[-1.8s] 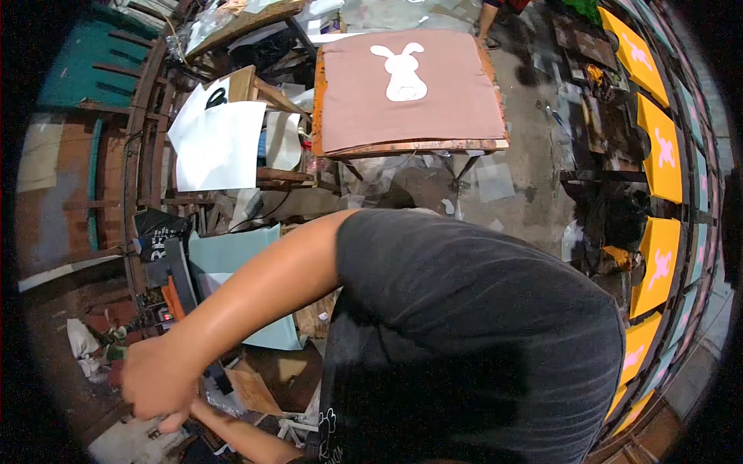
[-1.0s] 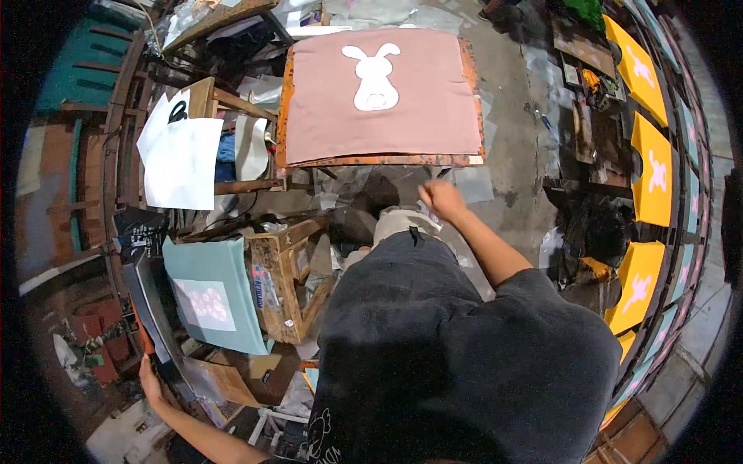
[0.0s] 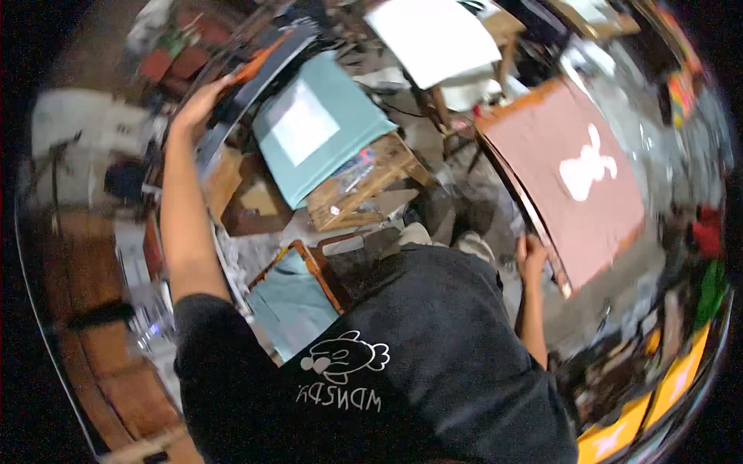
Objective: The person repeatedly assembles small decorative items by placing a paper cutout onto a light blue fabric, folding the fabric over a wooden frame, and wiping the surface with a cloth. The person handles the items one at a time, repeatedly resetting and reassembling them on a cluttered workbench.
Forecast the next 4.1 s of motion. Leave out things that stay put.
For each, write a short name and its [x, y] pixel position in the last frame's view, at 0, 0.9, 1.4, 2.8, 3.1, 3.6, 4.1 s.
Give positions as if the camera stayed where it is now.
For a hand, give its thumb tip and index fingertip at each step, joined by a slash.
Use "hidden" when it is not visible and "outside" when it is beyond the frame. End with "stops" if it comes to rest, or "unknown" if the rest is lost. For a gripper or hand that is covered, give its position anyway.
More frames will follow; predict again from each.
orange cloth: [258, 60] [258, 60] [258, 60] [254, 19] [389, 74] [329, 196] [363, 223]
left hand: [219, 93]/[224, 90] [225, 122]/[226, 104] [182, 99]/[183, 84] [206, 139]/[210, 126] [233, 178]/[245, 147] [305, 198]/[330, 175] [313, 227]/[333, 209]
right hand: [522, 236]/[523, 245] [507, 207]/[510, 212] [456, 180]/[453, 187] [194, 13]/[198, 7] [326, 55]/[342, 44] [305, 191]/[314, 187] [352, 189]/[357, 190]

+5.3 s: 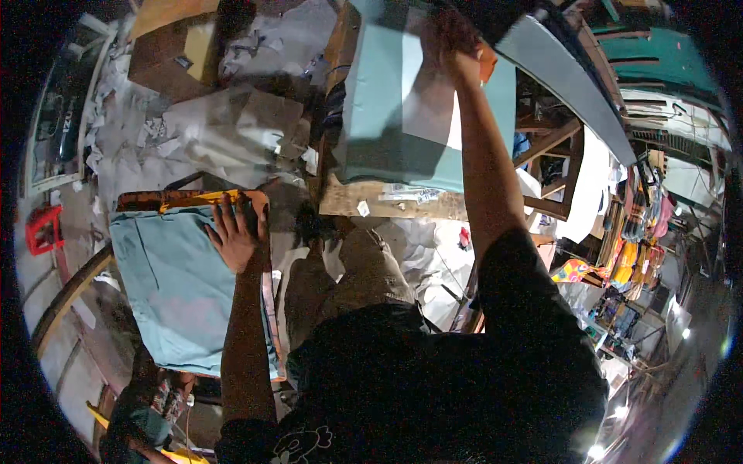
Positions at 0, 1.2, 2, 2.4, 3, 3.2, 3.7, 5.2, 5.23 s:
orange cloth: [467, 52] [380, 146] [483, 134] [495, 136] [476, 77] [487, 146] [444, 100] [535, 212] [566, 199]
left hand: [257, 214]/[237, 196] [253, 217]/[229, 200] [249, 216]/[224, 197] [249, 217]/[224, 201] [233, 226]/[211, 208] [246, 217]/[221, 199] [247, 215]/[224, 196] [304, 167]/[329, 172] [304, 164]/[327, 168]
right hand: [435, 59]/[445, 46] [364, 185]/[367, 141] [512, 176]/[508, 165] [496, 149]/[498, 127] [482, 86]/[480, 70] [498, 164]/[496, 145] [443, 119]/[447, 93] [572, 206]/[552, 191] [604, 200]/[585, 181]

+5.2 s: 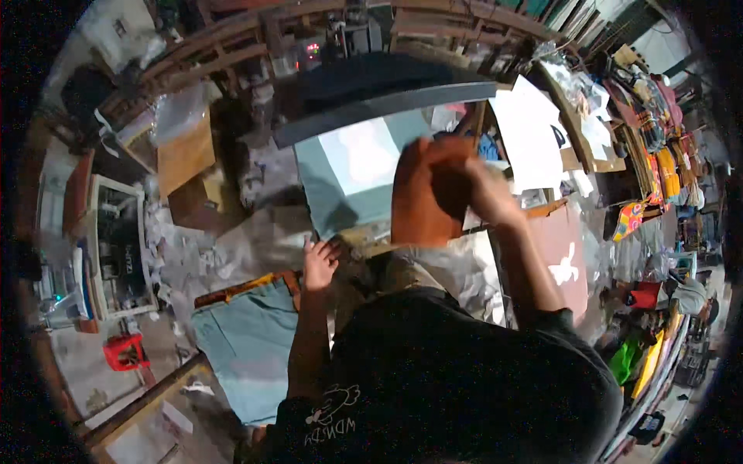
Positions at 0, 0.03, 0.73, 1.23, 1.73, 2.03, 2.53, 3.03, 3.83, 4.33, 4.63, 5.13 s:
teal shirt with bunny transfer sheet: [360, 166] [360, 166] [389, 152] [380, 155] [384, 231] [390, 264] [511, 310] [574, 296] [628, 269] [594, 281] [599, 268] [629, 245]
orange cloth: [432, 191] [436, 167] [386, 56] [386, 56] [386, 56] [386, 56] [386, 56] [386, 56] [386, 56] [386, 56] hidden hidden
left hand: [308, 245]/[326, 241] [308, 243]/[326, 239] [295, 245]/[301, 252] [287, 252]/[290, 256] [318, 330]/[320, 337] [297, 346]/[298, 342] [277, 249]/[311, 250] [618, 157]/[612, 165] [603, 186]/[600, 191] [517, 215]/[513, 220] [593, 187]/[592, 193] [635, 163]/[634, 164]
right hand: [454, 167]/[440, 168] [466, 143]/[448, 142] [478, 180]/[469, 199] [468, 192]/[463, 195] [524, 256]/[515, 258] [539, 286]/[531, 287] [610, 352]/[619, 335] [626, 372]/[630, 366] [620, 358]/[622, 355] [547, 350]/[550, 351] [608, 338]/[611, 338] [654, 319]/[654, 314]

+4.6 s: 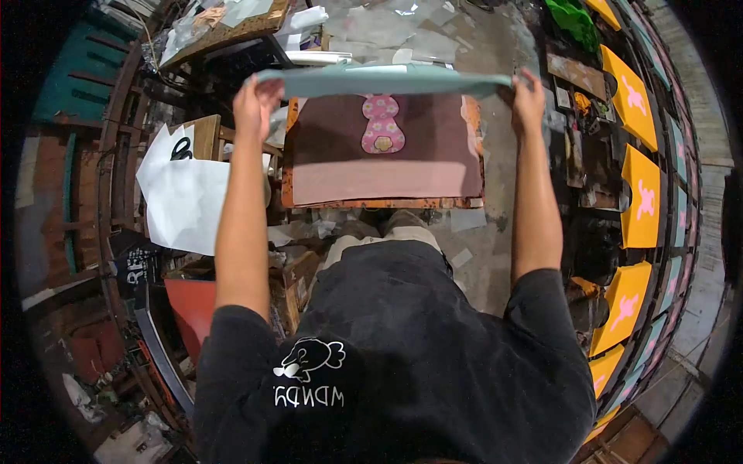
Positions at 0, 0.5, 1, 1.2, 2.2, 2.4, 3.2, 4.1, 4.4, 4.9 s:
teal shirt with bunny transfer sheet: [383, 81] outside [378, 63] [382, 100] [385, 134] [385, 118] [392, 75] [388, 130] [388, 132] [385, 138]
left hand: [255, 76]/[267, 75] outside [233, 95]/[246, 94] [245, 147]/[258, 150] [286, 199]/[291, 202] [267, 149]/[275, 151] [234, 128]/[244, 120] [276, 198]/[283, 205] [281, 206]/[286, 214] [283, 211]/[285, 220]
right hand: [518, 80]/[523, 72] outside [528, 80]/[521, 73] [521, 131]/[516, 124] [483, 194]/[482, 190] [488, 150]/[486, 147] [528, 113]/[527, 108] [489, 194]/[488, 189] [486, 198]/[485, 194] [487, 201]/[486, 197]

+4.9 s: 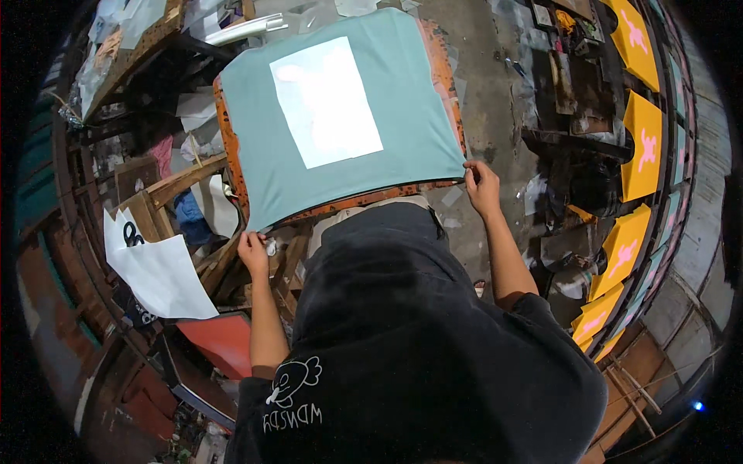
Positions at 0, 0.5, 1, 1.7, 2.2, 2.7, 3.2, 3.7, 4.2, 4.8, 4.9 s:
teal shirt with bunny transfer sheet: [337, 116] [332, 113] [320, 119] stops
left hand: [253, 229]/[259, 236] [269, 111]/[256, 93] [270, 135]/[246, 120] [290, 190]/[258, 171] [357, 221]/[357, 198] [343, 245]/[339, 236] [351, 294]/[348, 289] [349, 359]/[353, 366] [355, 362]/[361, 370] [360, 348]/[359, 359] [362, 347]/[360, 357]
right hand: [469, 171]/[468, 165] [376, 74]/[378, 47] [410, 83]/[420, 57] [448, 130]/[470, 110] [388, 194]/[391, 183] [376, 166]/[377, 154] [361, 181]/[361, 169] [354, 223]/[352, 219] [330, 236]/[328, 235] [350, 213]/[350, 207] [353, 215]/[354, 210]

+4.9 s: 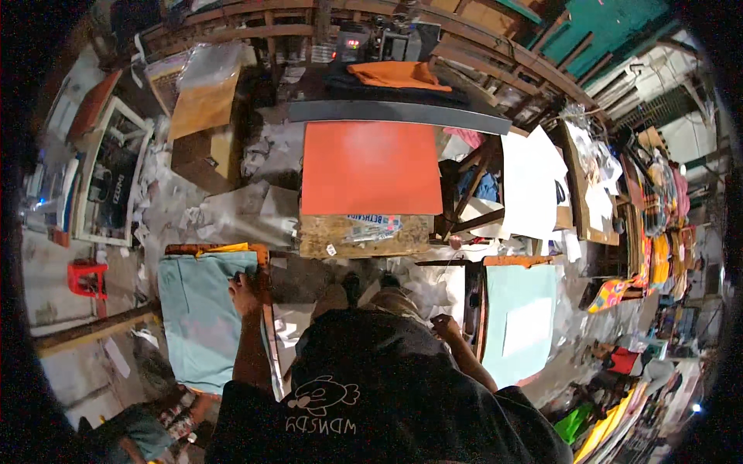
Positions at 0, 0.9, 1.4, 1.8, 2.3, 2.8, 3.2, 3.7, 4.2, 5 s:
left hand: [257, 283]/[241, 274] [239, 274]/[234, 275] [244, 277]/[235, 280] [248, 285]/[239, 290] [246, 285]/[238, 290] [247, 286]/[237, 288] [250, 292]/[239, 292] [247, 287]/[239, 291] stops
right hand: [430, 319]/[430, 319] [434, 295]/[429, 291] [326, 21]/[324, 9] [358, 52]/[353, 29] [356, 59]/[356, 35] [357, 53]/[360, 33] [354, 53]/[359, 34] [363, 54]/[363, 36] [363, 54]/[362, 32] [357, 55]/[352, 37]

